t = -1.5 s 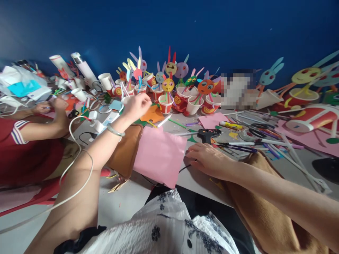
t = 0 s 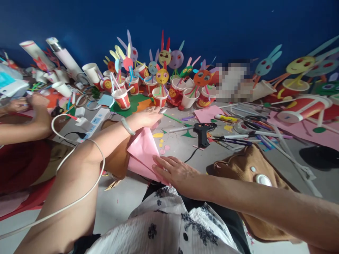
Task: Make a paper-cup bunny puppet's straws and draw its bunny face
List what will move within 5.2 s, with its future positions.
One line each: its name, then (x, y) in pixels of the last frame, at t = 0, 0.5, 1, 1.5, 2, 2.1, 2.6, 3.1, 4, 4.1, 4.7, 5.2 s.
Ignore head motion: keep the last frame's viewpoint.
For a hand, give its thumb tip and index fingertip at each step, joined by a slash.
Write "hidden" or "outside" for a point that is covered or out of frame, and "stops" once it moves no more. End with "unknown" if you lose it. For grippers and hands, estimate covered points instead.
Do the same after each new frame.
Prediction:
pink paper circle: hidden hidden hidden (172, 112) (184, 145) (184, 145) (185, 145) stops
brown plush hot water bag: (260, 189) (260, 189) (260, 189) (260, 189) (260, 189) (260, 189) (282, 188) (279, 201) (275, 175) stops
black hot glue gun: (203, 132) (203, 132) (203, 132) (203, 132) (203, 132) (203, 132) (203, 132) (203, 132) (221, 124) (223, 123) stops
left hand: (155, 120)/(158, 120) (152, 120)/(157, 121) (153, 121)/(157, 121) (167, 114)/(168, 113) (183, 141)/(185, 139) (182, 141)/(185, 138) (184, 141)/(185, 139) (185, 141)/(185, 139) (183, 140)/(185, 138) (183, 140)/(185, 139) (187, 140)/(185, 136) (182, 142)/(184, 139)
right hand: (169, 177)/(154, 168) (174, 179)/(156, 170) (171, 177)/(156, 168) (168, 179)/(156, 167) (182, 180)/(175, 168) (190, 176)/(183, 169) (208, 174)/(201, 169) (245, 161)/(243, 157) (227, 141)/(220, 142) (229, 141)/(222, 142) (190, 143)/(189, 139) (192, 138)/(191, 135)

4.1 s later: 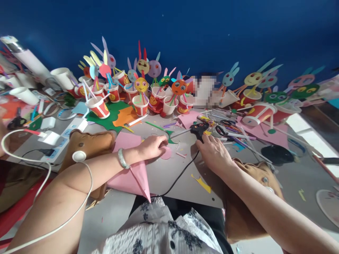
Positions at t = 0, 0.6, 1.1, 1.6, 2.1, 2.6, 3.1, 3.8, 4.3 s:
green paper scrap: (170, 137) (170, 137) (174, 140) (178, 144) (179, 143) (186, 136) (209, 125) hidden hidden
right hand: (206, 146)/(200, 147) (171, 151)/(171, 146) (173, 146)/(173, 142) (178, 148)/(179, 143) (182, 146)/(182, 149) (191, 138)/(189, 140) (217, 129)/(212, 128) (208, 130)/(206, 131) (177, 161)/(176, 146)

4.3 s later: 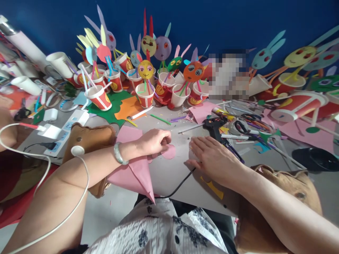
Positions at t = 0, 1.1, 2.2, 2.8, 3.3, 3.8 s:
left hand: (168, 148)/(169, 145) (168, 150)/(168, 147) (174, 147)/(173, 143) (164, 163)/(168, 157) (162, 172)/(170, 157) (166, 187)/(169, 161)
right hand: (184, 161)/(185, 144) (190, 162)/(194, 143) (180, 167)/(174, 159) (176, 176)/(175, 153) (178, 160)/(179, 146) (185, 146)/(184, 147)

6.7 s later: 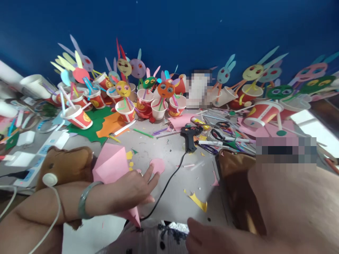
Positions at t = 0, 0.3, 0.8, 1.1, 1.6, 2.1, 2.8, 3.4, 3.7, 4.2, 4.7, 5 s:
small yellow paper cutout: (130, 164) (130, 164) (130, 164) (129, 165) (129, 165) (138, 159) (151, 150) (152, 152) (150, 158) hidden hidden hidden
small yellow paper piece: (129, 155) (129, 155) (129, 155) (129, 155) (129, 155) (129, 155) (129, 155) (129, 155) (129, 155) (128, 154) (129, 149) (131, 144)

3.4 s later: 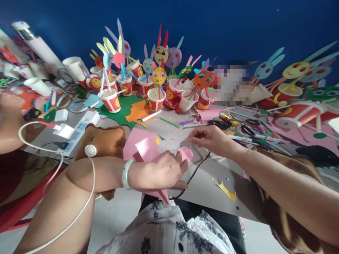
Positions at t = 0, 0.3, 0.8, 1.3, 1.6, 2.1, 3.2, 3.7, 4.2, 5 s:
small yellow paper piece: (158, 140) (158, 140) (156, 141) (156, 136) (158, 132) (193, 130) (183, 139) stops
left hand: (189, 188)/(185, 160) (185, 180)/(180, 161) (166, 179)/(163, 166) (170, 184)/(164, 176) (165, 189)/(164, 185) (193, 184)/(193, 169) (186, 161)/(178, 149) (185, 162)/(183, 145) (187, 160)/(185, 144) (186, 158)/(184, 142)
right hand: (185, 140)/(189, 143) (183, 144)/(185, 147) (160, 138)/(161, 140) (154, 132)/(158, 134) (159, 127)/(163, 129) (190, 129)/(195, 132) (186, 137)/(183, 138) (188, 137)/(185, 137) (189, 136)/(184, 136) (188, 139)/(182, 135)

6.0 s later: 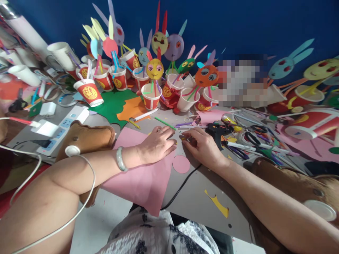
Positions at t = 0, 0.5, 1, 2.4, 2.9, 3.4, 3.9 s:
left hand: (176, 147)/(175, 144) (176, 141)/(174, 142) (173, 140)/(173, 142) (173, 140)/(170, 144) (167, 146)/(174, 140) (174, 150)/(179, 142) (179, 157)/(182, 143)
right hand: (184, 139)/(181, 136) (181, 143)/(180, 144) (189, 139)/(187, 136) (188, 144)/(179, 141) (191, 146)/(179, 142) (192, 147)/(178, 142) (204, 129)/(201, 128)

